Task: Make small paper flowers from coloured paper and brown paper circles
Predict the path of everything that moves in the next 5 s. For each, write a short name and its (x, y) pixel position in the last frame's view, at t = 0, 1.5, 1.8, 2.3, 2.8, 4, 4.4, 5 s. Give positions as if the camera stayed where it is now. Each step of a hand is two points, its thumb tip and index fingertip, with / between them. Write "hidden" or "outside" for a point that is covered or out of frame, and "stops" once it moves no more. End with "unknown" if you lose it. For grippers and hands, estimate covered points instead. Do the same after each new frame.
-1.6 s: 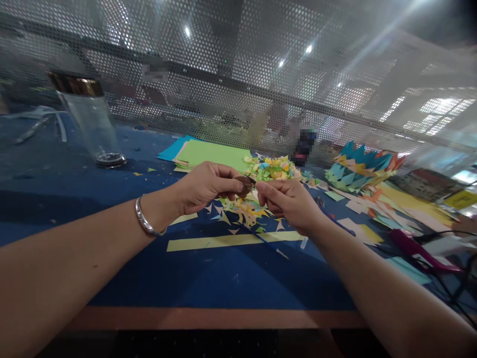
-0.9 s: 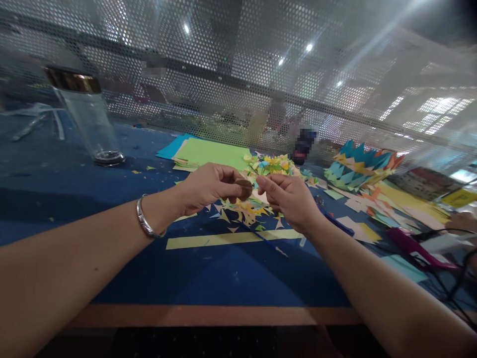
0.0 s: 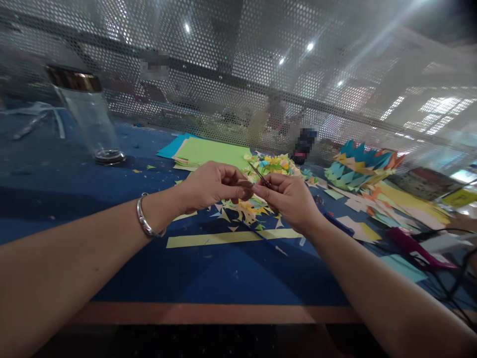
small metal scissors: (260, 176) (256, 179) (256, 179) (256, 179) (263, 171) (268, 169) (259, 174) (255, 182)
brown paper circle: (245, 189) (247, 183) (247, 183) (245, 181) (249, 193) (241, 235) stops
pale pink paper strip: (258, 200) (258, 200) (258, 200) (258, 200) (258, 200) (239, 151) (236, 180) (236, 179)
left hand: (254, 194)/(251, 192) (257, 180)/(255, 187) (256, 181)/(254, 188) (253, 181)/(254, 186) (257, 197)/(252, 204) (226, 162)/(222, 169) (212, 159)/(213, 148) (221, 184)/(226, 163)
right hand: (251, 189)/(255, 192) (257, 180)/(261, 200) (258, 181)/(263, 202) (258, 181)/(265, 202) (267, 171)/(270, 192) (267, 171)/(269, 187) (260, 178)/(269, 193) (252, 186)/(268, 198)

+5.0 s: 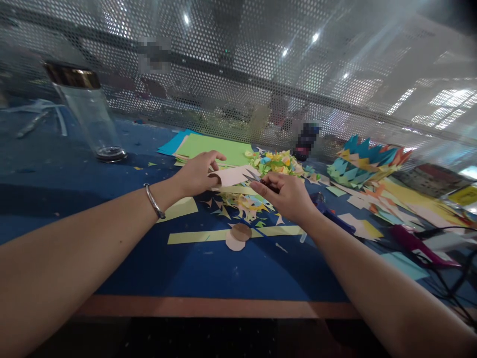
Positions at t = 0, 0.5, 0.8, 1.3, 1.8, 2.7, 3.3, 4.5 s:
small metal scissors: (255, 179) (258, 175) (253, 177) (267, 167) (276, 163) (241, 197) (260, 171) (330, 180)
pale pink paper strip: (236, 176) (250, 173) stops
brown paper circle: (215, 179) (213, 173) (230, 180) (246, 180) (257, 175) (237, 204) (251, 179) (247, 167)
pale yellow paper rectangle: (177, 208) (177, 208) (177, 208) (177, 208) (177, 208) (168, 214) (174, 212) (174, 212)
left hand: (221, 181)/(226, 160) (221, 164)/(215, 149) (235, 170)/(230, 157) (226, 161)/(226, 157) (204, 182)/(201, 179) (177, 209)/(171, 197) (257, 169)/(255, 180) (255, 175)/(244, 178)
right hand: (252, 184)/(268, 195) (253, 181)/(267, 194) (247, 184)/(257, 195) (257, 178)/(265, 183) (266, 174)/(273, 178) (240, 206)/(247, 208) (256, 180)/(258, 186) (329, 184)/(333, 183)

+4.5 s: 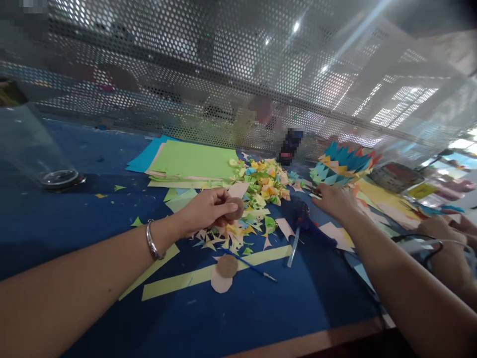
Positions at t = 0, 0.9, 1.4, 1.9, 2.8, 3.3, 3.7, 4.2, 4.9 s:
small metal scissors: (315, 192) (263, 199) (256, 207) (252, 209) (252, 211) (251, 218) (250, 220) (251, 230) (251, 235)
brown paper circle: (233, 208) (238, 201) (229, 197) (234, 206) (236, 207) (234, 213) (234, 217) (236, 223) (237, 221)
small light green paper piece: hidden (253, 194) (236, 191) (233, 193) (232, 191) (231, 197) (232, 199) (230, 210) (235, 205)
left hand: (242, 205)/(230, 208) (240, 194)/(241, 199) (238, 195)/(232, 196) unknown
right hand: (314, 197)/(317, 194) (269, 203)/(265, 197) (249, 212)/(248, 198) (244, 215)/(245, 193) (243, 218)/(245, 197) (248, 225)/(242, 200) (244, 229)/(241, 202) (248, 238)/(236, 209) (250, 242)/(234, 212)

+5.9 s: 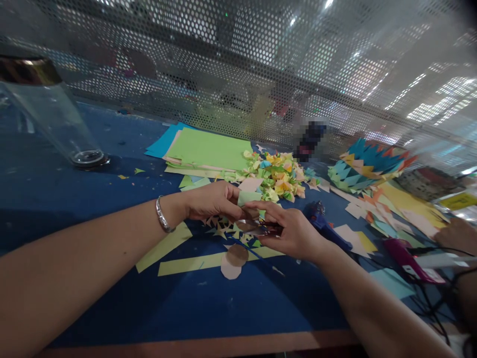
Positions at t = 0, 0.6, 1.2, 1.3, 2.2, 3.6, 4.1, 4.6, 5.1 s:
small metal scissors: (264, 228) (280, 205) (273, 198) stops
brown paper circle: (249, 213) (256, 204) (249, 190) (251, 190) (257, 197) (254, 194) stops
small light green paper piece: (249, 198) (256, 187) (250, 173) (251, 173) (260, 179) (265, 181) (267, 183) (268, 185) (269, 189)
left hand: (244, 221)/(255, 217) (257, 209)/(261, 177) (259, 187)/(247, 189) (260, 187)/(251, 189) (266, 197)/(258, 195) (262, 197)/(260, 193) (260, 198)/(261, 194) (262, 199)/(261, 197) (261, 201)/(260, 199)
right hand: (261, 236)/(246, 206) (263, 206)/(266, 204) (279, 193)/(270, 202) unknown

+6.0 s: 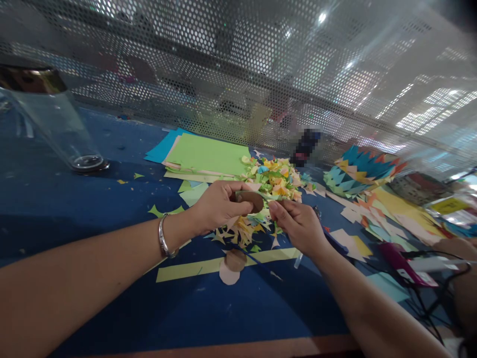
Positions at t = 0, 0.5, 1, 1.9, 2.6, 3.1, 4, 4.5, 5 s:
small metal scissors: (268, 202) (268, 202) (267, 202) (266, 205) (282, 204) (281, 202) (276, 201) stops
brown paper circle: (250, 202) (252, 204) (251, 203) (251, 208) (258, 206) stops
small light green paper piece: (257, 193) (241, 196) (240, 197) (241, 200) (254, 194) (250, 195) (248, 194) (251, 193) (254, 194)
left hand: (255, 209)/(255, 205) (258, 210)/(259, 204) (255, 211)/(255, 206) (250, 216)/(255, 212) (263, 208)/(263, 208) (271, 205)/(270, 207) stops
right hand: (270, 204)/(277, 223) (271, 205)/(278, 224) (271, 206)/(279, 225) (269, 206)/(279, 225) (268, 207)/(275, 216) (269, 208)/(274, 215) (280, 202)/(281, 218) unknown

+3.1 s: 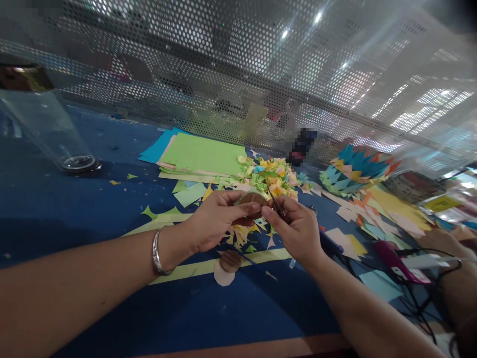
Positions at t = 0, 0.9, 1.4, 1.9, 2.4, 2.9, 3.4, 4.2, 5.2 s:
small metal scissors: (275, 203) (270, 201) (268, 201) (267, 201) (266, 202) (266, 202) (266, 203) (263, 209) (258, 212)
brown paper circle: (253, 205) (252, 204) (253, 205) (253, 207) (252, 208) (252, 207) (251, 207) (247, 210) (245, 218)
left hand: (265, 206)/(264, 208) (264, 206)/(262, 207) (265, 208)/(263, 208) (264, 210)/(264, 209) (262, 211)/(263, 212) (262, 211)/(259, 216) (261, 211)/(256, 217) (253, 216)/(253, 219) (251, 225)/(260, 225)
right hand: (263, 209)/(269, 215) (274, 202)/(275, 219) unknown

